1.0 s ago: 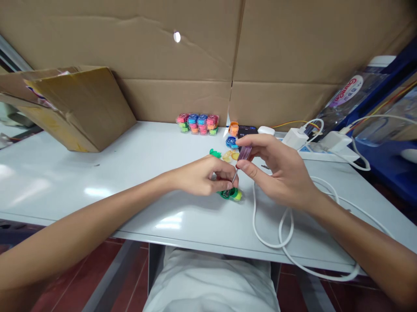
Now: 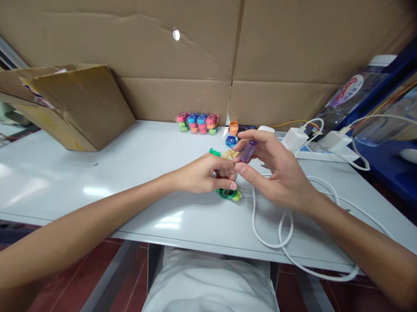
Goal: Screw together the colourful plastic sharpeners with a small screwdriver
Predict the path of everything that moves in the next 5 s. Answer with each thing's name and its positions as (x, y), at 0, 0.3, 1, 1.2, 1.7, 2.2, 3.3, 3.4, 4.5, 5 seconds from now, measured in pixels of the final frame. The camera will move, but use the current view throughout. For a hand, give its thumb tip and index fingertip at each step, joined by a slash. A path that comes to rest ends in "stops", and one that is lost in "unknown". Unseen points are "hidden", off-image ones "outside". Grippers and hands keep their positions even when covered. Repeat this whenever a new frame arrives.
purple-handled screwdriver: (244, 159) (245, 157) (256, 149) (262, 145) (268, 138) (272, 131) (250, 161) (251, 161) (264, 156) (256, 157)
green plastic sharpener: (230, 194) (230, 193) (230, 193) (229, 192) (241, 170) (231, 144) (215, 167) (215, 167) (211, 166) (208, 155)
left hand: (239, 189)/(232, 187) (240, 187)/(232, 185) (238, 185)/(234, 180) (236, 181)/(233, 179) (240, 170)/(239, 168) (229, 142)/(231, 153) (212, 177)/(205, 168) (212, 177)/(205, 168) (203, 173)/(203, 168) (201, 161)/(201, 158)
right hand: (238, 170)/(237, 138) (238, 168)/(238, 137) (248, 159)/(257, 128) (250, 155)/(265, 124) (261, 142)/(276, 111) (268, 131)/(285, 104) (245, 162)/(237, 160) (244, 162)/(238, 162) (255, 161)/(253, 164) (244, 161)/(237, 154)

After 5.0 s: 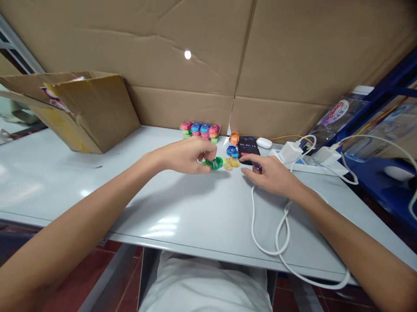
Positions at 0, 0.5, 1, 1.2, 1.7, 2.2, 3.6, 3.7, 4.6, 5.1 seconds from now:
purple-handled screwdriver: (256, 167) (255, 171) (254, 172) (253, 173) (253, 175) (250, 177) (254, 163) (251, 166) (251, 173) (252, 175)
green plastic sharpener: (213, 163) (216, 146) (223, 144) (225, 144) (229, 137) stops
blue plastic sharpener: (233, 152) (233, 152) (233, 152) (233, 152) (233, 152) (234, 149) (236, 197) stops
left hand: (206, 169)/(206, 165) (216, 154)/(211, 153) (219, 150)/(217, 152) (220, 152)/(219, 151) (228, 142)/(228, 140) (230, 148)/(227, 147) (224, 202)/(235, 196) (230, 198)/(237, 195) (239, 192)/(237, 198) (236, 190)/(236, 197)
right hand: (245, 170)/(238, 163) (244, 171)/(238, 169) (244, 173)/(238, 171) (244, 173)/(238, 172) (243, 174)/(237, 173) (242, 177)/(236, 178) (252, 161)/(250, 144) (249, 166)/(247, 149) (240, 178)/(242, 164) (235, 182)/(246, 171)

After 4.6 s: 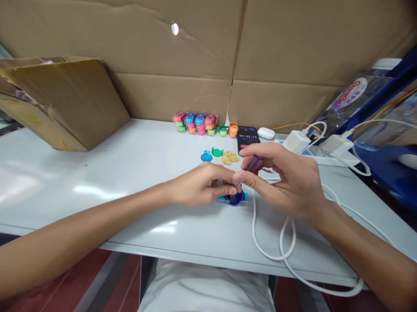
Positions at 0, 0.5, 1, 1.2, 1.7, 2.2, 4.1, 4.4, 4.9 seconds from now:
purple-handled screwdriver: (250, 170) (252, 173) (252, 172) (251, 171) (248, 171) (246, 162) hidden (239, 172) (245, 171)
blue plastic sharpener: (235, 197) (233, 195) (233, 193) (233, 194) (234, 194) (233, 194) (231, 193) (228, 190) (226, 192)
left hand: (237, 191)/(235, 197) (234, 189)/(234, 197) (230, 203)/(235, 196) (229, 203)/(235, 196) (230, 204)/(235, 197) (229, 202)/(237, 196) (224, 200)/(233, 196) (226, 201)/(231, 193) (218, 204)/(227, 198)
right hand: (237, 176)/(240, 160) (232, 181)/(244, 168) (235, 175)/(243, 167) (234, 176)/(243, 165) (238, 174)/(230, 150) (241, 169)/(226, 142) unknown

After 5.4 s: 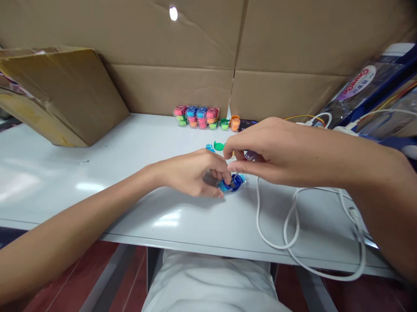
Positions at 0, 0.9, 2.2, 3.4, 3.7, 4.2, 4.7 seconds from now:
purple-handled screwdriver: (248, 159) (242, 156) (263, 142) (279, 122) (262, 135) (254, 144) (282, 124)
left hand: (222, 196)/(232, 189) (237, 178)/(235, 178) (263, 169)/(253, 169) (262, 158)/(262, 158) (243, 171)/(244, 175) (240, 176)/(238, 184) (260, 159)/(258, 160)
right hand: (237, 168)/(245, 173) (237, 164)/(240, 168) (255, 147)/(253, 157) (277, 128)/(272, 135) (256, 145)/(255, 149) (251, 153)/(252, 158) (274, 136)/(273, 139)

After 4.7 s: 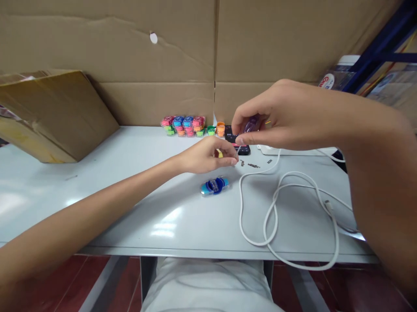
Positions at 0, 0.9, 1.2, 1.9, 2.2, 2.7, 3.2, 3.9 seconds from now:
purple-handled screwdriver: (247, 132) (259, 124) (253, 130) (256, 133) (260, 130) (266, 127) (267, 127) (262, 130)
blue plastic sharpener: (214, 186) (214, 186) (214, 186) (215, 144) (210, 129) (212, 129) (211, 128) (207, 142)
left hand: (238, 163)/(237, 164) (234, 154)/(232, 155) (218, 162)/(217, 157) (214, 152)/(211, 150) (210, 138)/(206, 135) (215, 136)/(210, 131) (208, 135)/(211, 130) (192, 142)/(208, 144)
right hand: (241, 143)/(243, 145) (259, 127)/(256, 131) (256, 132)/(252, 137) (260, 130)/(251, 136) (266, 131)/(255, 135) (277, 125)/(264, 131) (277, 125)/(264, 131) (267, 131)/(258, 134)

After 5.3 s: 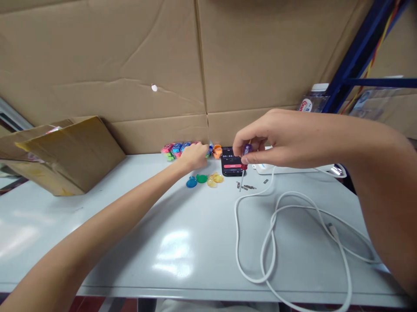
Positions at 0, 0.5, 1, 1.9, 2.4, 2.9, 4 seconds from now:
purple-handled screwdriver: (245, 161) (244, 161) (245, 161) (245, 161) (244, 163) (238, 166) (210, 181)
pink plastic sharpener: hidden hidden hidden (197, 146) (195, 149) (208, 190) (208, 209)
left hand: (204, 157)/(206, 154) (207, 156)/(207, 152) (222, 154)/(218, 152) (200, 152)/(202, 144) (196, 155)/(197, 148) (203, 194)/(212, 186) (209, 215)/(210, 215)
right hand: (250, 161)/(242, 165) (247, 164)/(240, 165) (249, 162)/(243, 166) (249, 162)/(243, 164) (246, 163)/(242, 167) (240, 167)/(237, 171) (209, 186)/(208, 192)

